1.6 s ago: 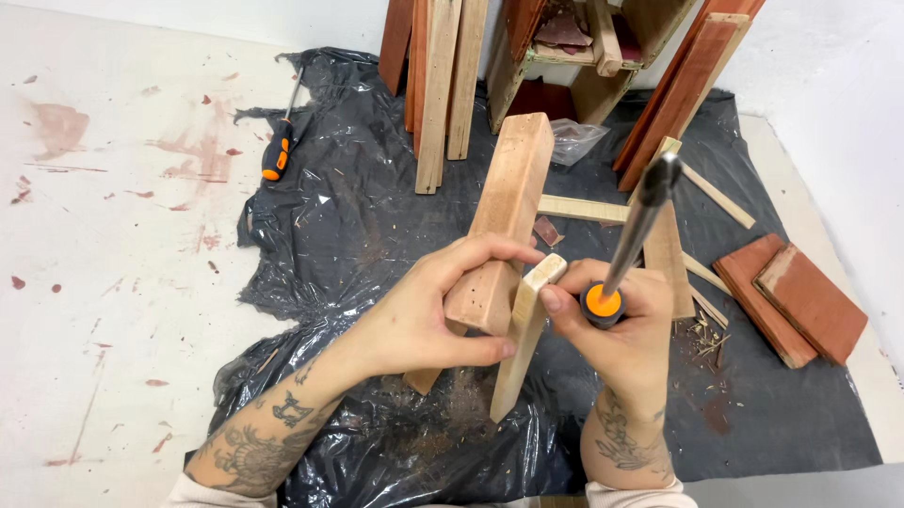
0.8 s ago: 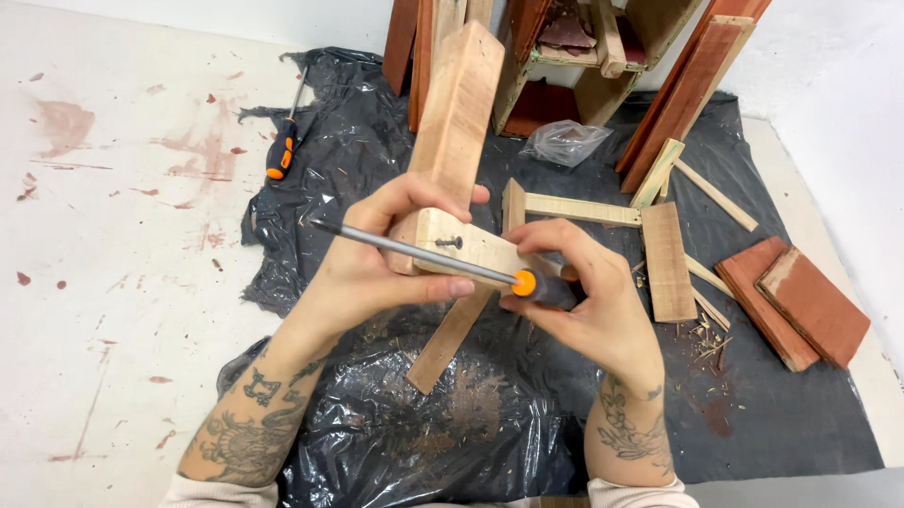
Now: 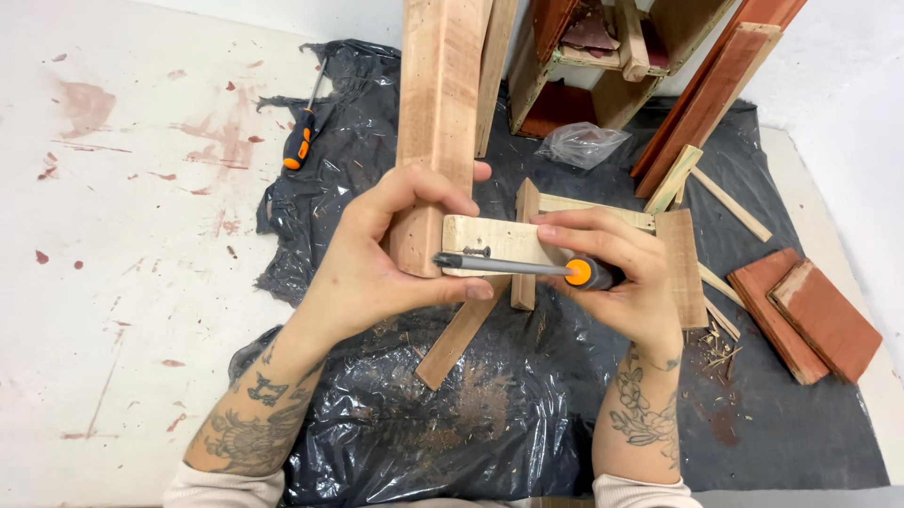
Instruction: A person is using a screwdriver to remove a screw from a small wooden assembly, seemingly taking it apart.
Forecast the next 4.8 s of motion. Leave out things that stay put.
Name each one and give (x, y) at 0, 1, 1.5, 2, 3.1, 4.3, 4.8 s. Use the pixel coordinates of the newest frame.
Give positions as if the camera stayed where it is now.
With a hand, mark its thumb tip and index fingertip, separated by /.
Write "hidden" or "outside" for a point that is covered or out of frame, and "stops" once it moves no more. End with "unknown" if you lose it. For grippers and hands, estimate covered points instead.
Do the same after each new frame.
thick brown wooden block: (438, 120) (430, 126) (441, 126) (442, 130) (425, 131) (461, 142) (454, 143)
pale wooden slat with screw: (506, 246) (525, 256) (522, 260) (519, 262) (526, 257) (516, 281) (549, 282)
black and orange screwdriver: (562, 270) (585, 291) (585, 299) (580, 305) (581, 288) (572, 334) (615, 338)
left hand: (491, 291)/(469, 219) (478, 292)/(465, 233) (486, 303)/(482, 235) (487, 301)/(481, 234) (504, 301)/(499, 192) (494, 334)/(480, 254) (493, 331)/(496, 237)
right hand: (542, 271)/(541, 232) (565, 266)/(567, 240) (563, 270)/(565, 243) (561, 273)/(560, 246) (549, 287)/(545, 246) (559, 298)/(558, 266) (588, 298)/(597, 265)

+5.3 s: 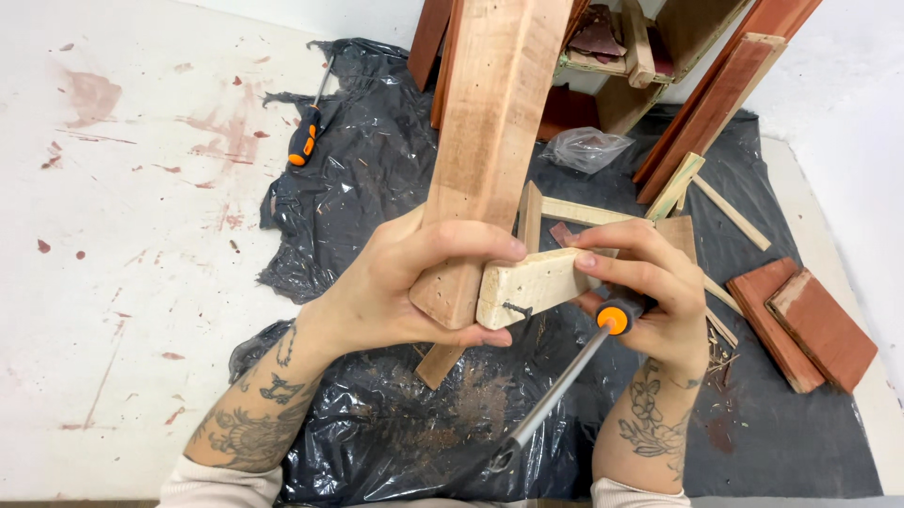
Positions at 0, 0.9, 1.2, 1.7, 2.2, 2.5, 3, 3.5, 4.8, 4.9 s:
thick brown wooden block: (486, 148) (475, 149) (482, 148) (475, 155) (438, 182) (450, 246) (447, 259) stops
pale wooden slat with screw: (537, 284) (533, 265) (533, 267) (518, 285) (570, 235) (579, 223) (563, 239) (556, 236) (559, 231) (558, 229)
black and orange screwdriver: (603, 333) (588, 324) (585, 320) (579, 335) (620, 312) (621, 308) (611, 323) (602, 315) stops
left hand: (508, 343)/(515, 255) (502, 313)/(466, 163) (504, 309)/(440, 107) (466, 252)/(427, 87) (444, 211)/(413, 96) (483, 253)/(468, 179) (503, 291)/(489, 175) (506, 285)/(493, 192) (504, 279)/(492, 200) (502, 275)/(487, 197)
right hand: (576, 289)/(581, 265) (567, 296)/(572, 258) (567, 291)/(572, 254) (573, 286)/(564, 266) (603, 271)/(617, 244) (611, 249)/(638, 229) (604, 257)/(620, 240) stops

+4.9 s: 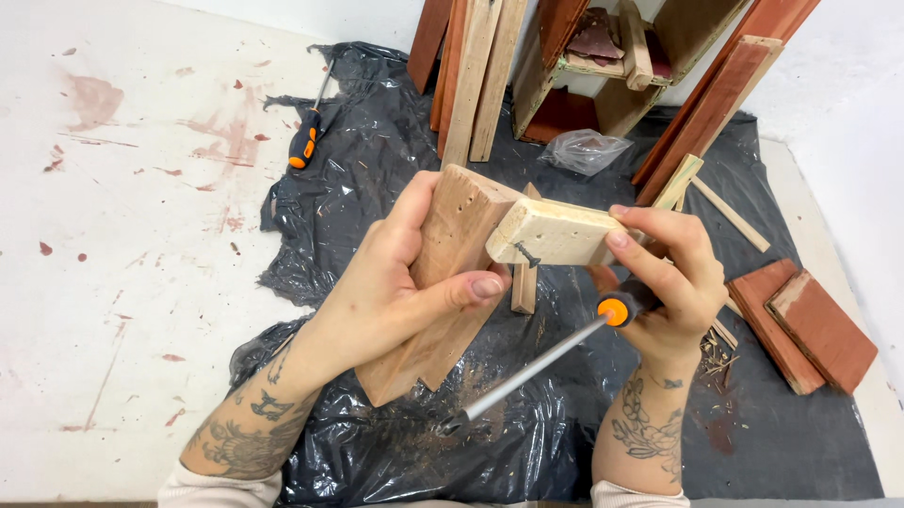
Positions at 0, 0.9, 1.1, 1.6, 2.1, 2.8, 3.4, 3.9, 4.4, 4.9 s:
thick brown wooden block: (446, 268) (449, 278) (457, 295) (472, 332) (476, 331) (475, 327) (478, 301) (391, 145) (458, 165) (526, 157)
pale wooden slat with screw: (557, 233) (545, 251) (552, 252) (571, 258) (574, 261) (574, 253) (593, 242) (612, 197) (573, 203) (595, 211)
black and orange screwdriver: (600, 322) (605, 325) (603, 318) (621, 307) (634, 318) (637, 321) (656, 324) (640, 312) (603, 305) (622, 318)
left hand: (500, 279)/(485, 201) (503, 297)/(488, 208) (512, 326)/(496, 217) (485, 347)/(516, 224) (494, 345)/(519, 231) (495, 334)/(515, 207) (497, 309)/(502, 169) (356, 142)/(313, 111) (304, 133)/(394, 136) (426, 210)/(451, 143)
right hand: (596, 257)/(612, 241) (582, 266)/(596, 243) (576, 262)/(591, 240) (572, 255)/(589, 233) (592, 260)/(612, 239) (594, 260)/(615, 242) (609, 264)/(628, 238) (591, 261)/(630, 225) (575, 255)/(604, 221) (607, 252)/(639, 226)

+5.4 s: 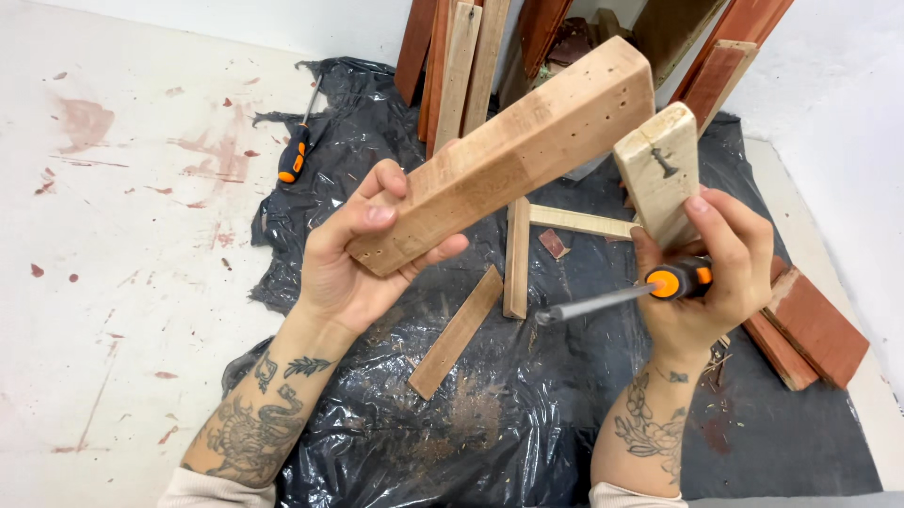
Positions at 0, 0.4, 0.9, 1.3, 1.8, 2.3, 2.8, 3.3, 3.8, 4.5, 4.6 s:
thick brown wooden block: (506, 158) (515, 168) (514, 172) (517, 180) (544, 229) (539, 225) (538, 218) (535, 214) (535, 213) (530, 197) (532, 197)
pale wooden slat with screw: (661, 176) (660, 177) (666, 170) (670, 181) (717, 241) (706, 229) (702, 221) (710, 219) (701, 214) (680, 202) (676, 201)
black and orange screwdriver: (648, 288) (641, 290) (640, 288) (642, 283) (627, 297) (627, 290) (627, 289) (635, 296) (629, 295) (620, 300) (617, 298)
left hand: (394, 215)/(394, 198) (410, 240)/(400, 221) (411, 246)/(402, 226) (414, 248)/(401, 234) (422, 305)/(408, 294) (424, 308)/(408, 299) (424, 301)/(410, 288) (422, 296)/(412, 285) (419, 304)/(409, 293) (412, 287)/(400, 271) (414, 288)/(402, 273)
right hand: (642, 223)/(693, 203) (636, 223)/(690, 206) (636, 221)/(686, 203) (644, 216)/(692, 205) (642, 236)/(721, 270) (647, 225)/(705, 234) (640, 227)/(712, 233) (640, 227)/(715, 232) (638, 222)/(711, 225) (628, 219)/(695, 220) (626, 219)/(692, 220)

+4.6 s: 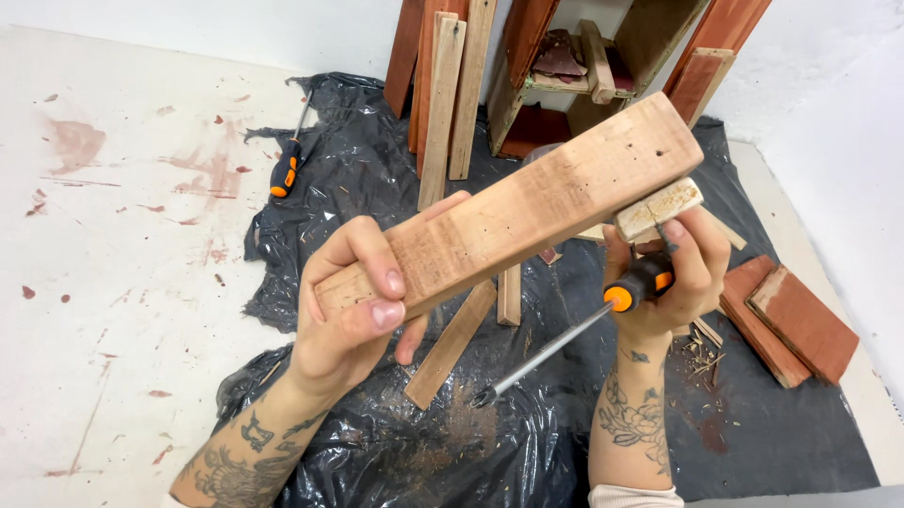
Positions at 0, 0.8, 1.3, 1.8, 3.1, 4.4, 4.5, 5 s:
thick brown wooden block: (514, 214) (515, 220) (523, 213) (466, 167) (419, 163) (423, 155) (410, 169) (383, 256)
pale wooden slat with screw: (658, 210) (675, 205) (681, 202) (616, 201) (474, 298) (489, 284) (537, 244) (657, 190)
black and orange screwdriver: (606, 308) (619, 308) (623, 308) (604, 331) (531, 381) (545, 350) (582, 336) (707, 282)
left hand: (401, 308)/(389, 292) (401, 308)/(392, 293) (406, 300)/(415, 274) (378, 247)/(407, 196) (420, 330)/(410, 179) (414, 268)/(400, 174) (414, 246)/(388, 157) (393, 272)/(390, 220)
right hand: (611, 229)/(674, 229) (619, 231)/(681, 229) (622, 227)/(686, 227) (588, 249)/(638, 229) (503, 314)/(493, 286) (543, 281)/(527, 256) (560, 278)/(562, 243) (617, 249)/(678, 190)

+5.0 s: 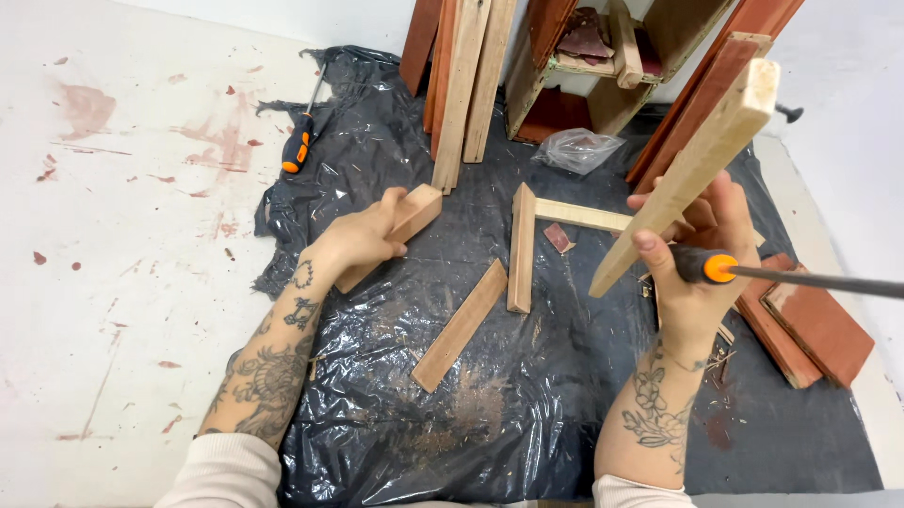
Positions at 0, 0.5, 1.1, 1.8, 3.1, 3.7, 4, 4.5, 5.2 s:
thick brown wooden block: (395, 233) (396, 262) (390, 264) (390, 264) hidden hidden hidden hidden hidden
pale wooden slat with screw: (688, 172) (701, 178) (695, 175) (692, 175) (668, 177) (572, 214) (554, 213) (547, 209) (559, 210)
black and orange screwdriver: (734, 270) (780, 247) (767, 238) (764, 238) (717, 275) (604, 313) (584, 307) (576, 300) (586, 295)
thinner brown wooden block: (460, 325) (460, 325) (464, 324) (468, 321) (444, 214) (449, 232) (452, 241) (447, 250) (448, 259)
left hand: (405, 249)/(404, 197) (400, 267)/(417, 230) (488, 323)/(455, 294) (482, 332)/(469, 293) (452, 187)/(473, 164) (484, 242)/(452, 194) (491, 258)/(457, 204) (493, 264)/(459, 209) (478, 276)/(474, 210)
right hand: (641, 233)/(711, 173) (668, 227)/(732, 157) (660, 220)/(728, 153) (658, 221)/(731, 156) (630, 236)/(686, 178) (597, 240)/(607, 219) (585, 235)/(587, 214) (581, 230)/(581, 209) (593, 227)/(589, 207)

